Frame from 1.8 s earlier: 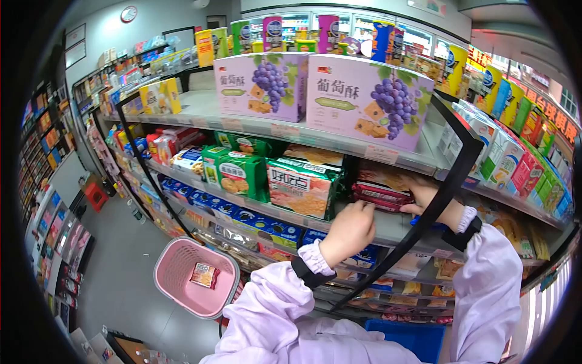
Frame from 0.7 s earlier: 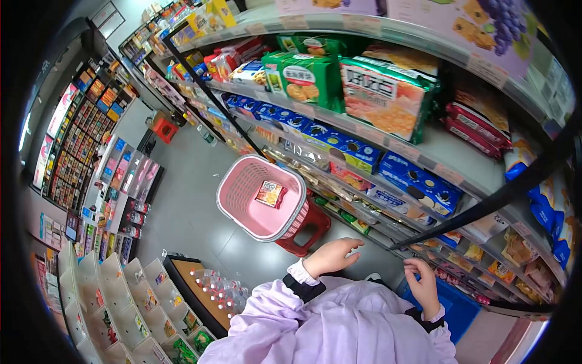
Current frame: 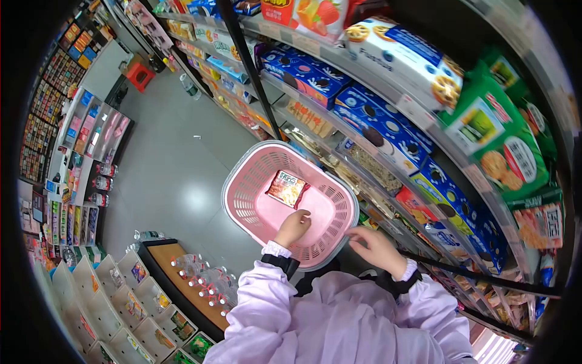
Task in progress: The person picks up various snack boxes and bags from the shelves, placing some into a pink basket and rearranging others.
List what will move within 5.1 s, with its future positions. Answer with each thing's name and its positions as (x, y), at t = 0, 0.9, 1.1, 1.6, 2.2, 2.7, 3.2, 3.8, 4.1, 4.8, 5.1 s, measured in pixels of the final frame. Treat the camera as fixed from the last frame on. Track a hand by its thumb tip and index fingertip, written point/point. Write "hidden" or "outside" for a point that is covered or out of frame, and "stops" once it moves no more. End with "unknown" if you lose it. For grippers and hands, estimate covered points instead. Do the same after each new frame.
red cracker packet: (286, 189) (287, 188) (287, 185) (295, 199) (446, 297) (481, 309) (548, 268) (548, 257) stops
left hand: (309, 221)/(308, 213) (285, 197)/(287, 199) (285, 193)/(287, 195) (291, 213)/(292, 207) (427, 323)/(436, 280) (475, 318)/(478, 300) unknown
right hand: (352, 244)/(349, 234) (302, 212)/(302, 211) (304, 212)/(304, 211) (321, 226)/(323, 217) (454, 308)/(457, 283) (490, 330)/(504, 302) unknown

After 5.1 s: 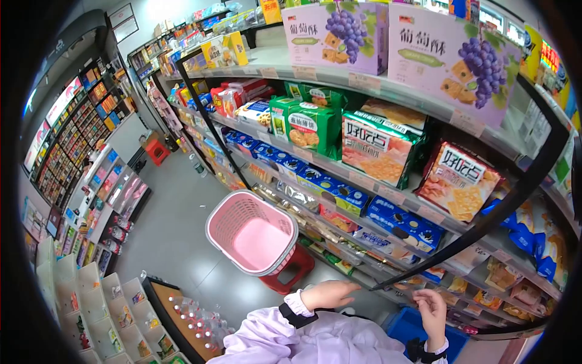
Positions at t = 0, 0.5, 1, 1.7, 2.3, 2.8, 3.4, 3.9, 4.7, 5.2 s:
left hand: (352, 300)/(361, 287) (336, 302)/(343, 289) (260, 288)/(267, 272) (183, 286)/(187, 273) (192, 284)/(195, 275) (233, 256)/(238, 247) (230, 263)/(236, 252) (163, 257)/(168, 249) (144, 231)/(148, 225) (149, 188)/(152, 184)
right hand: (421, 301)/(420, 293) (389, 301)/(386, 292) (319, 300)/(318, 291) (213, 295)/(215, 288) (222, 289)/(225, 282) (252, 280)/(254, 266) (251, 276)/(251, 272) (187, 254)/(192, 248) (160, 225)/(166, 220) (167, 185)/(172, 182)

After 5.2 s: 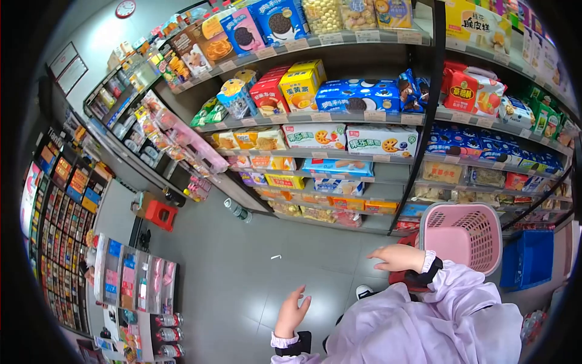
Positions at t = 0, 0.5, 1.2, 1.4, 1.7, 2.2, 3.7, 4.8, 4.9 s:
white and purple blueberry cookie pack: (382, 141) (382, 141) (382, 141) (382, 141) (366, 140) (367, 140) (356, 224) (453, 240) (450, 238)
left hand: (310, 299)/(304, 286) (293, 237)/(293, 225) (330, 158)/(330, 143) (345, 143)/(340, 127) (348, 146)/(343, 130) (349, 155)/(346, 132) (326, 206)/(336, 210) (442, 234)/(436, 236) (440, 234)/(436, 235)
right hand: (377, 268)/(369, 257) (366, 232)/(366, 220) (381, 181)/(385, 161) (382, 147)/(383, 125) (381, 145)/(379, 131) (386, 135)/(382, 126) (384, 244)/(390, 237) (471, 248)/(469, 248) (467, 248)/(464, 248)

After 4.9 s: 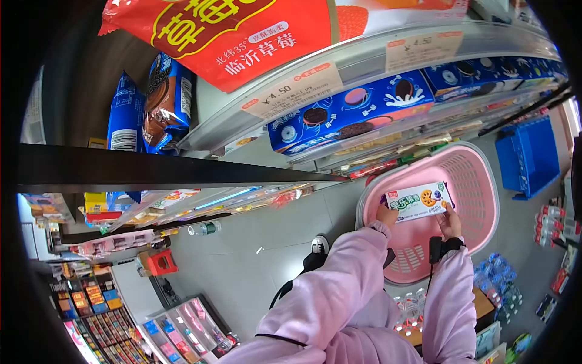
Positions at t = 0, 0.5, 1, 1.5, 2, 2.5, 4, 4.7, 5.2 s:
white and purple blueberry cookie pack: (242, 141) (242, 141) hidden hidden hidden hidden (208, 184) (190, 232) (266, 263)
left hand: (399, 208)/(395, 207) (391, 211)/(383, 209) (375, 239)/(381, 226) (184, 226)/(184, 208) (176, 220)/(175, 202) (180, 218)/(180, 200) (174, 212)/(183, 201) (167, 264)/(166, 241) (213, 283)/(223, 253)
right hand: (448, 204)/(444, 203) (433, 205)/(429, 204) (402, 233)/(398, 226) (190, 216)/(179, 201) (192, 175)/(190, 166) (195, 165)/(193, 153) (195, 223)/(205, 206) (210, 251)/(208, 232) (298, 304)/(300, 275)

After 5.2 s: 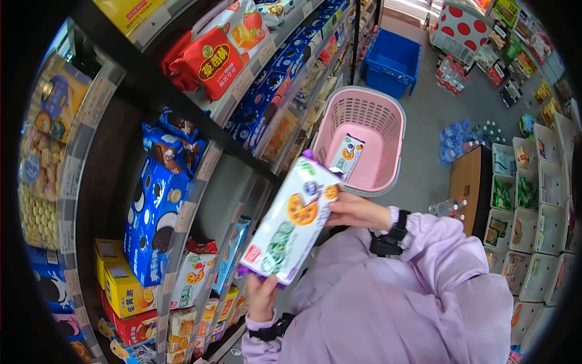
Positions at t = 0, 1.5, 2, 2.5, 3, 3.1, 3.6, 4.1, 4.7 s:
white and purple blueberry cookie pack: (292, 219) (348, 155) (335, 174) stops
white and red strawberry cookie pack: (193, 276) (193, 276) (193, 276) (193, 274) (194, 271) (194, 268) (208, 255) (275, 261) (343, 172)
left hand: (275, 276)/(263, 253) (308, 205)/(304, 200) (238, 290)/(233, 280) (201, 319)/(190, 311) (210, 322)/(202, 312) (211, 321)/(203, 312) (208, 315)/(205, 304) (256, 307)/(248, 294) (320, 198)/(324, 195)
right hand: (331, 204)/(316, 200) (352, 150)/(351, 155) (314, 177)/(308, 175) (203, 270)/(188, 252) (195, 262)/(193, 254) (195, 259)/(191, 250) (201, 229)/(201, 224) (289, 235)/(281, 235) (390, 141)/(376, 144)

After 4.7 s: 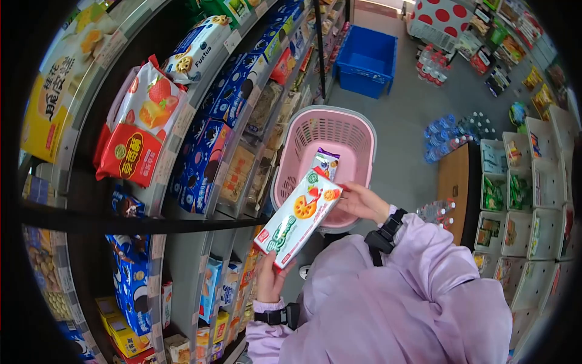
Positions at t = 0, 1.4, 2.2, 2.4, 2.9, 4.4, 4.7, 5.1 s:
pink plastic basket: (325, 167) (325, 167) (313, 167) (310, 166) (319, 170) (306, 186) (239, 292) (239, 292)
white and red strawberry cookie pack: (298, 217) (314, 175) (302, 170) (302, 172) (302, 172) (302, 172) (302, 172) hidden
left hand: (272, 252)/(278, 246) (290, 238)/(294, 231) (308, 220)/(303, 224) (305, 216)/(302, 219) (313, 217)/(308, 218) (250, 308)/(250, 301) (218, 348)/(214, 342) (203, 358)/(196, 352)
right hand: (346, 181)/(332, 183) (322, 170)/(331, 162) (312, 165)/(309, 172) (319, 174)/(324, 177) (360, 166)/(361, 165) (326, 167)/(324, 156) (224, 309)/(215, 304) (174, 291)/(167, 279)

